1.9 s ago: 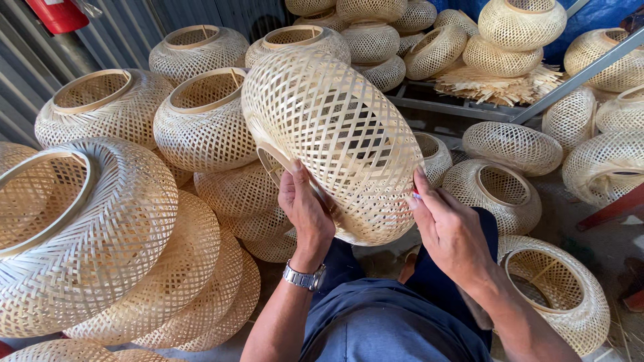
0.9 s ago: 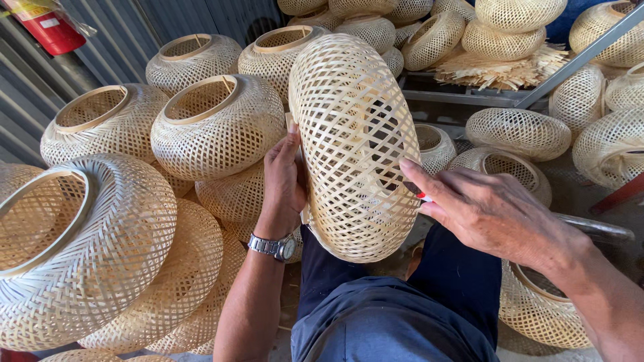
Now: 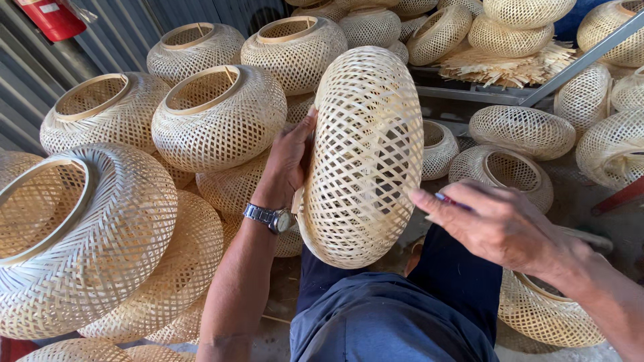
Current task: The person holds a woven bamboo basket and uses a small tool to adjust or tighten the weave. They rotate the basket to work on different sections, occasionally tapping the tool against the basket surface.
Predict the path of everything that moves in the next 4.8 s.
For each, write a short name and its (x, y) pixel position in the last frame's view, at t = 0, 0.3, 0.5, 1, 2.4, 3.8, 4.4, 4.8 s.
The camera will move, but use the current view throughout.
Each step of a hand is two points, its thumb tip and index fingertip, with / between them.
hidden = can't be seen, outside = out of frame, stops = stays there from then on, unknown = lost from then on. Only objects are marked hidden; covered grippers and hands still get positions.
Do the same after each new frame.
round woven bamboo basket: (362, 157) (362, 154) (362, 150) (352, 133) (312, 127) (310, 127) (323, 130) (318, 131)
knife with red and white wrapped handle: (447, 201) (442, 194) (438, 189) (429, 193) (402, 184) (390, 182) hidden hidden
left hand: (311, 113)/(327, 122) (306, 114)/(322, 122) (305, 113)/(322, 122) (315, 124)/(322, 140) (329, 143)/(322, 142) (325, 148)/(323, 141) (338, 146)/(337, 147) (343, 152)/(339, 151)
right hand: (439, 219)/(411, 194) (442, 218)/(419, 181) (435, 203)/(420, 155) (400, 201)/(404, 156) (389, 188)/(398, 143) (383, 193)/(392, 143) (397, 201)/(395, 162) (392, 200)/(398, 166)

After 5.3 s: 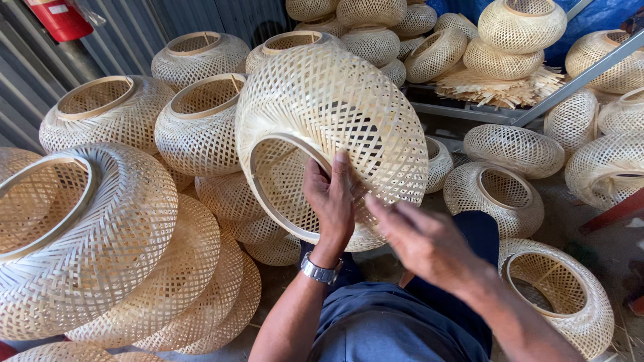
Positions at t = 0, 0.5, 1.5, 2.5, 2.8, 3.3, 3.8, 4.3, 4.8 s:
round woven bamboo basket: (332, 144) (344, 151) (344, 155) (344, 158) (347, 146) (356, 153) (342, 139) (350, 135) (357, 142)
knife with red and white wrapped handle: hidden (406, 189) (452, 174) (430, 191) (417, 201) (410, 198) (460, 240) (463, 217) (448, 200)
left hand: (340, 155)/(341, 159) (338, 149)/(343, 156) (330, 160)/(335, 161) (288, 132)/(304, 137) (297, 113)/(309, 126) (312, 117)/(320, 132) (284, 123)/(300, 123) (301, 133)/(312, 136) (326, 147)/(326, 140)
right hand: (378, 233)/(370, 198) (403, 204)/(394, 149) (429, 180)/(442, 135) (415, 196)/(413, 151) (416, 220)/(398, 167) (411, 206)/(378, 187) (454, 207)/(443, 199) (436, 220)/(434, 201) (407, 204)/(432, 173)

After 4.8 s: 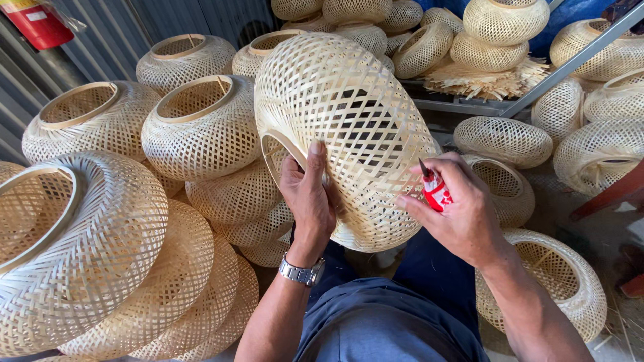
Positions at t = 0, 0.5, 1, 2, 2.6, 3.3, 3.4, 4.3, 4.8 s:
round woven bamboo basket: (345, 141) (342, 146) (341, 144) (347, 144) (340, 143) (338, 144) (332, 145) (299, 138) (346, 149)
knife with red and white wrapped handle: (438, 195) (436, 209) (418, 211) (432, 211) (414, 214) (437, 203) (423, 199) (388, 198) (469, 190)
left hand: (314, 148)/(314, 140) (317, 154)/(317, 148) (329, 163)/(319, 155) (317, 165)/(312, 151) (318, 168)/(312, 156) (306, 165)/(304, 155) (308, 166)/(303, 156) (317, 175)/(293, 165) (301, 163)/(305, 151)
right hand: (398, 201)/(421, 169) (397, 208)/(417, 177) (386, 211)/(402, 182) (392, 216)/(414, 180) (382, 215)/(401, 184) (422, 205)/(423, 184) (417, 208)/(417, 175) (387, 203)/(385, 167) (432, 189)/(447, 169)

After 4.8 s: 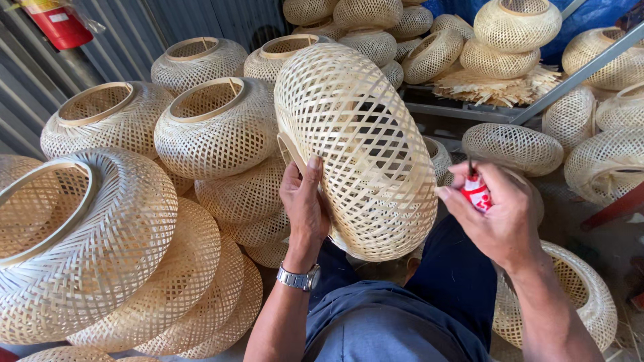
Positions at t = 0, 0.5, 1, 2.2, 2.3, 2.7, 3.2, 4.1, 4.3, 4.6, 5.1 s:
round woven bamboo basket: (355, 151) (361, 153) (371, 167) (361, 152) (358, 149) (347, 146) (331, 139) (300, 138) (300, 137) (308, 147) (335, 147)
knife with red and white wrapped handle: (477, 194) (439, 199) (435, 199) (465, 193) (469, 194) (448, 203) (424, 210) (403, 203) (394, 194) (431, 207) (464, 226)
left hand: (311, 163)/(315, 152) (330, 158)/(330, 148) (344, 148)/(346, 147) (344, 162)/(337, 155) (343, 163)/(334, 156) (342, 172)/(333, 167) (344, 177)/(330, 168) (351, 180)/(325, 169) (354, 181)/(328, 172) (349, 186)/(324, 175) (357, 194)/(335, 180)
right hand: (440, 192)/(455, 173) (407, 200)/(416, 167) (411, 205)/(403, 163) (424, 189)/(443, 153) (429, 192)/(447, 153) (411, 203)/(420, 171) (396, 208)/(403, 177) (385, 206)/(397, 152) (384, 201)/(385, 159) (420, 179)/(419, 149) (456, 189)/(447, 179)

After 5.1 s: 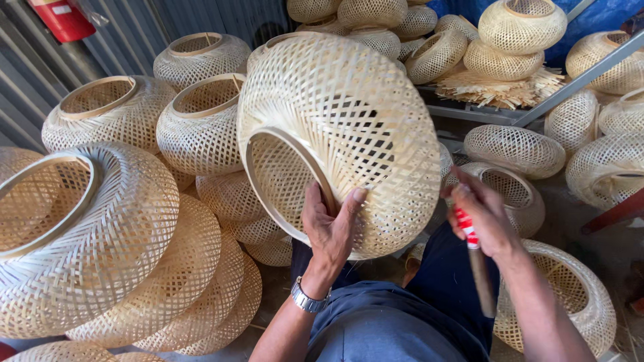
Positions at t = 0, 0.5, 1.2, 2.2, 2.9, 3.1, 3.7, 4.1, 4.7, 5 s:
round woven bamboo basket: (339, 146) (365, 147) (338, 111) (348, 129) (325, 124) (332, 125) (345, 126) (340, 126) (367, 133) (366, 133)
knife with red and white wrapped handle: (467, 227) (451, 245) (445, 183) (445, 186) (451, 201) (452, 198) (455, 189) (450, 179) (474, 187) (453, 183)
left hand: (360, 192)/(338, 178) (363, 137)/(352, 147) (384, 152)/(356, 133) (385, 160)/(361, 144) (363, 145)/(338, 136) (347, 136)/(331, 130) (326, 134)/(331, 132) (318, 136)/(323, 132) (313, 143)/(323, 145) (321, 149)/(329, 144)
right hand: (460, 190)/(451, 180) (451, 205)/(437, 220) (438, 199)/(435, 137) (449, 198)/(409, 169) (437, 215)/(417, 183) (495, 175)/(495, 145) (447, 200)/(446, 157) (431, 182)/(437, 140) (435, 190)/(447, 147) (415, 187)/(428, 153)

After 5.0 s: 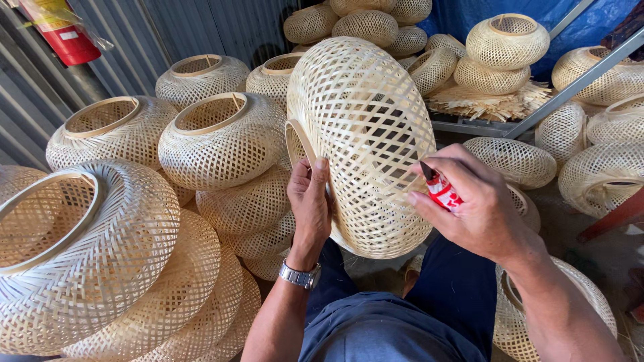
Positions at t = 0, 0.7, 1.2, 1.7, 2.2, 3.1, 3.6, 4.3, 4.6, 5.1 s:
round woven bamboo basket: (360, 147) (360, 146) (346, 142) (346, 145) (365, 163) (360, 164) (352, 158) (308, 150) stops
knife with red and white wrapped handle: (444, 193) (437, 203) (427, 202) (421, 210) (451, 205) (456, 200) (448, 206) (409, 227) (413, 209) (405, 204)
left hand: (318, 163)/(325, 158) (321, 172)/(326, 173) (335, 183)/(329, 174) (330, 184)/(326, 176) (313, 179)/(324, 179) (312, 186)/(320, 182) (324, 192)/(324, 184) (345, 201)/(327, 196) (352, 206)/(328, 198) (358, 208)/(331, 199)
right hand: (408, 198)/(418, 165) (404, 204)/(420, 177) (398, 204)/(417, 174) (392, 208)/(404, 185) (408, 216)/(429, 181) (421, 199)/(437, 172) (418, 199)/(433, 173) (378, 232)/(379, 188) (387, 200)/(399, 174) (393, 195)/(397, 174)

